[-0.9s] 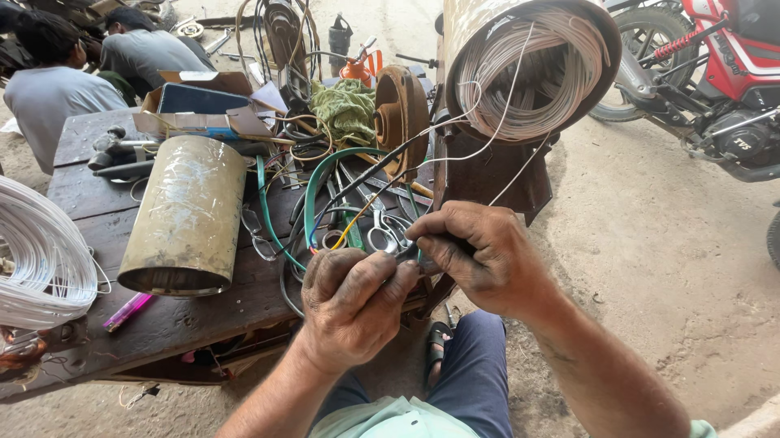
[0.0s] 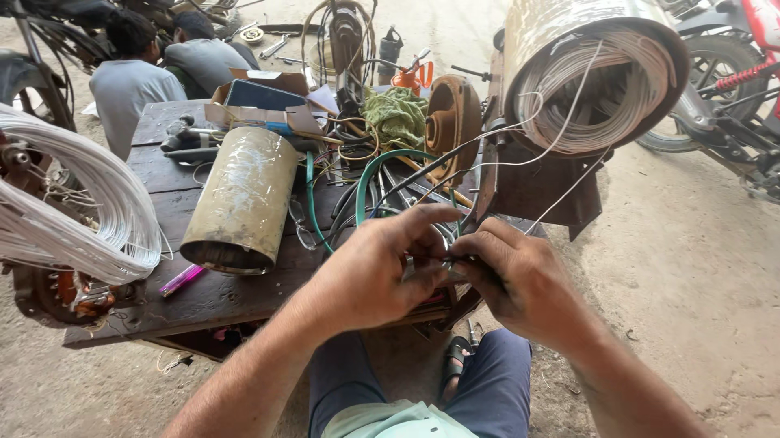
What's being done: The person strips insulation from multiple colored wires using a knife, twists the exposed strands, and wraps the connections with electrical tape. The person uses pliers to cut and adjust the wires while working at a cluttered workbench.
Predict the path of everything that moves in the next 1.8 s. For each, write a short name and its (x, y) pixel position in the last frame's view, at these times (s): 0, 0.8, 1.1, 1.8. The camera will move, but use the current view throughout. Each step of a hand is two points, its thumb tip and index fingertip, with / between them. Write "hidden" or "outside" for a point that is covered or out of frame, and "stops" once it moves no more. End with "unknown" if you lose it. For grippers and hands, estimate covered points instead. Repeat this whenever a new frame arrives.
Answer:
left hand: (438, 261)/(454, 222) (450, 267)/(455, 252) (451, 266)/(454, 252) (432, 257)/(449, 223)
right hand: (457, 270)/(453, 248) (481, 243)/(460, 241) (481, 241)/(461, 235) (469, 256)/(472, 232)

